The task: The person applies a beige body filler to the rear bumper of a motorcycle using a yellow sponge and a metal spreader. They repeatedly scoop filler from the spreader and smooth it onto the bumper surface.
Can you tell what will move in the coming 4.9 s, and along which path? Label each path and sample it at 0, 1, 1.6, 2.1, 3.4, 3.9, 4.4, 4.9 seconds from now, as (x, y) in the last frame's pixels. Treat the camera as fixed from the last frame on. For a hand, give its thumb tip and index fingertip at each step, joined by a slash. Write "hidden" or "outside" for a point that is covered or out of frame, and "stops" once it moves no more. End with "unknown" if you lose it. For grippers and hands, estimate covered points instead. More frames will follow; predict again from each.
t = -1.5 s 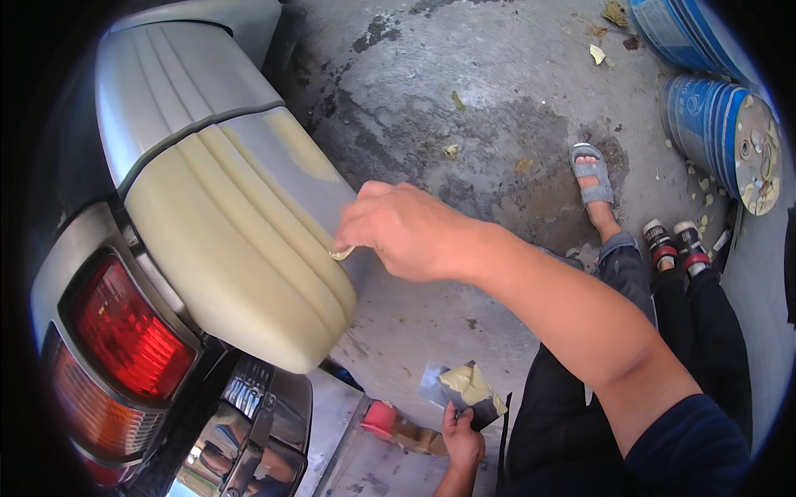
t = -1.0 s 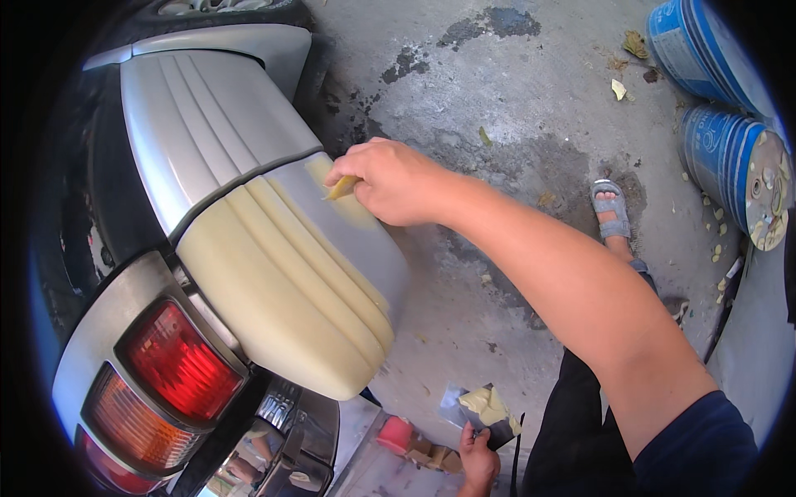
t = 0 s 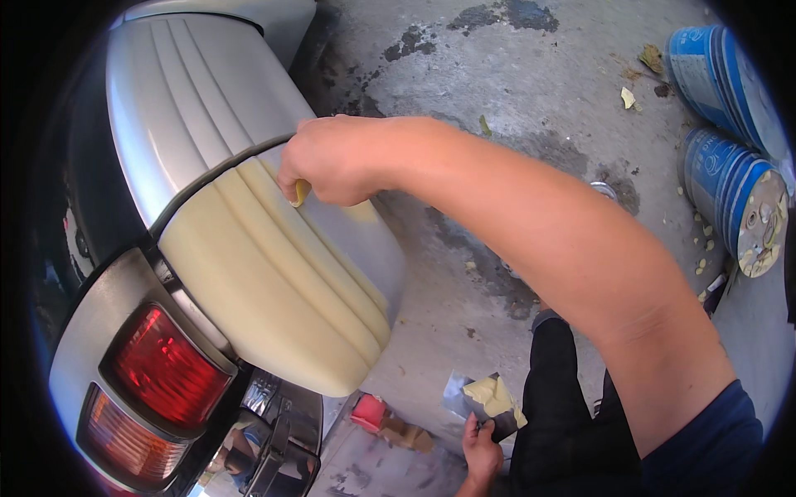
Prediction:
yellow plastic spreader: (301, 191) (394, 308) (400, 317) (402, 307) (466, 340) (400, 309) (405, 319) (396, 308)
metal spreader plates with beige filler: (484, 401) (455, 392) (446, 393) (442, 391) (391, 385) (416, 394) stops
left hand: (489, 423)/(486, 407) (458, 411)/(455, 392) (449, 408)/(449, 394) (445, 408)/(444, 393) (405, 402)/(389, 383) (423, 408)/(410, 389) stops
right hand: (340, 176)/(300, 194) (421, 310)/(395, 308) (416, 332)/(398, 322) (424, 320)/(404, 313) (471, 360)/(457, 354) (422, 311)/(402, 307) (413, 335)/(397, 325) (414, 322)/(403, 312)

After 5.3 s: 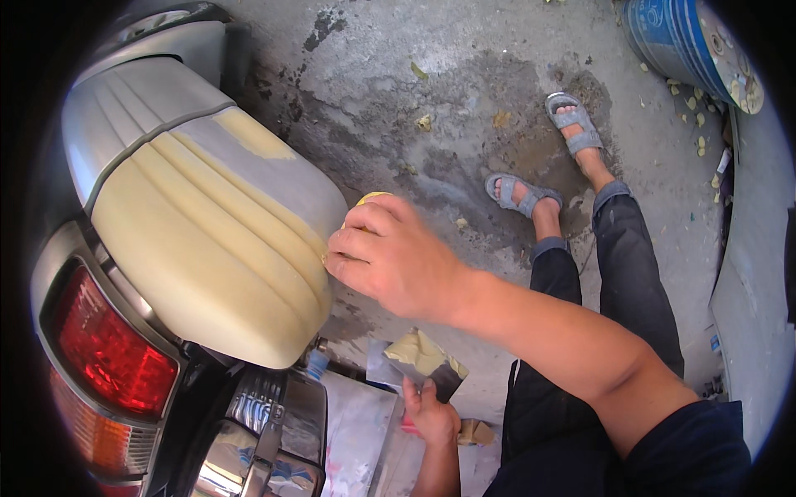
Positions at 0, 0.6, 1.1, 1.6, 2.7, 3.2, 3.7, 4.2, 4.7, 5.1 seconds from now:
yellow plastic spreader: (354, 226) (439, 336) (416, 263) (312, 238) (365, 294) (367, 324) (367, 330) (376, 352) (369, 338) (381, 356)
metal spreader plates with beige filler: (419, 364) (408, 349) (409, 359) (420, 365) (424, 368) (424, 374) (433, 377) (448, 383) stops
left hand: (431, 382)/(413, 360) (410, 374)/(391, 341) (411, 382)/(396, 350) (423, 386)/(408, 356) (428, 388)/(413, 360) (426, 387)/(412, 362) (431, 386)/(418, 362) (439, 388)/(427, 367) (443, 388)/(431, 368) (449, 387)/(436, 369)
right hand: (352, 279)/(343, 266) (461, 342)/(434, 331) (449, 274)/(419, 268) (343, 250)/(321, 244) (382, 295)/(313, 239) (378, 326)/(326, 263) (381, 330)/(336, 261) (391, 348)/(349, 276) (382, 342)/(359, 259) (394, 355)/(365, 281)

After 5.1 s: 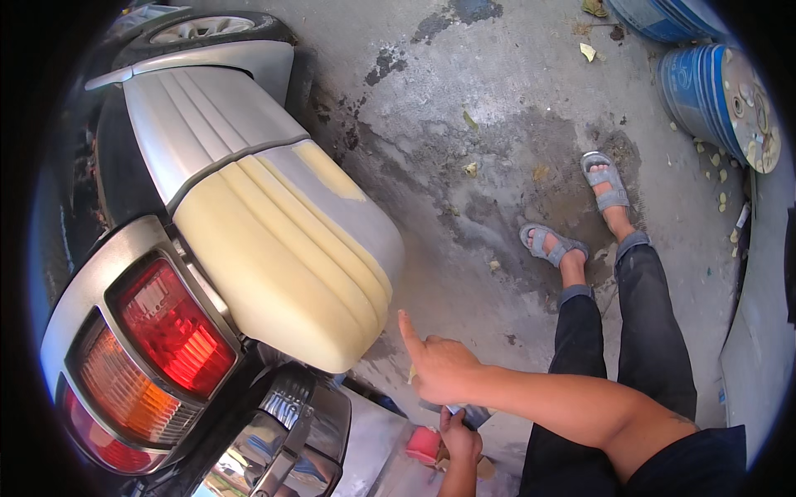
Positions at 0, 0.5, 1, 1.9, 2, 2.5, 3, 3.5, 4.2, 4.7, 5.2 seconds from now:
yellow plastic spreader: (413, 374) (480, 270) (465, 197) (499, 390) (484, 429) outside outside outside outside outside outside
metal spreader plates with beige filler: (463, 411) (472, 398) (497, 395) (438, 451) (438, 461) (449, 496) outside outside outside outside outside
left hand: (463, 412)/(454, 394) (477, 411)/(469, 391) (501, 410)/(488, 390) (451, 468)/(434, 446) (452, 477)/(436, 457) outside/(444, 487) outside outside outside outside outside
right hand: (424, 375)/(409, 310) (476, 265)/(452, 216) (466, 196)/(448, 177) (495, 397)/(484, 375) (483, 437)/(473, 414) outside outside outside outside outside outside

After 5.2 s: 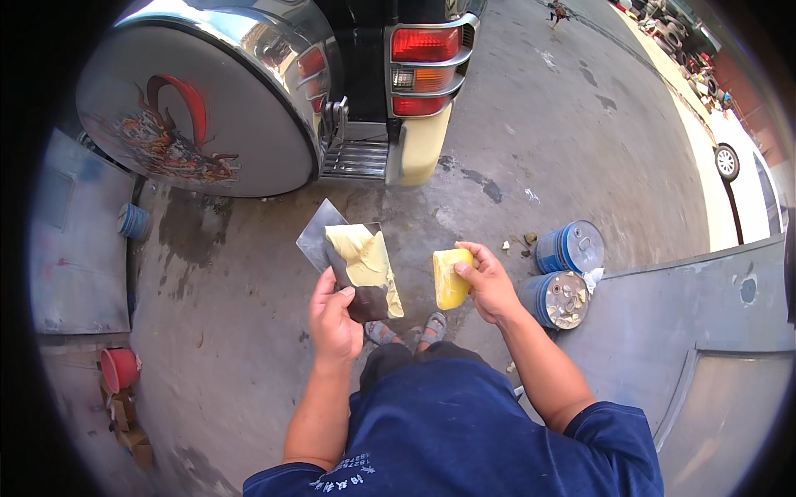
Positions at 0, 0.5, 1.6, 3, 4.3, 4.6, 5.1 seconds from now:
yellow plastic spreader: (451, 277) (440, 266) (303, 239) hidden (398, 142) (396, 148) (391, 172)
metal spreader plates with beige filler: (356, 265) (406, 271) (297, 253) (333, 321) (367, 320) stops
left hand: (348, 290)/(350, 256) (392, 293)/(403, 270) (282, 269)/(294, 249) (325, 328)/(328, 317) (359, 329)/(361, 320) (362, 330)/(364, 321) unknown
right hand: (456, 261)/(455, 246) (425, 264)/(428, 244) (312, 255)/(295, 237) (386, 142)/(381, 139) (402, 143)/(397, 140) (399, 147)/(395, 147) (395, 170)/(391, 170)

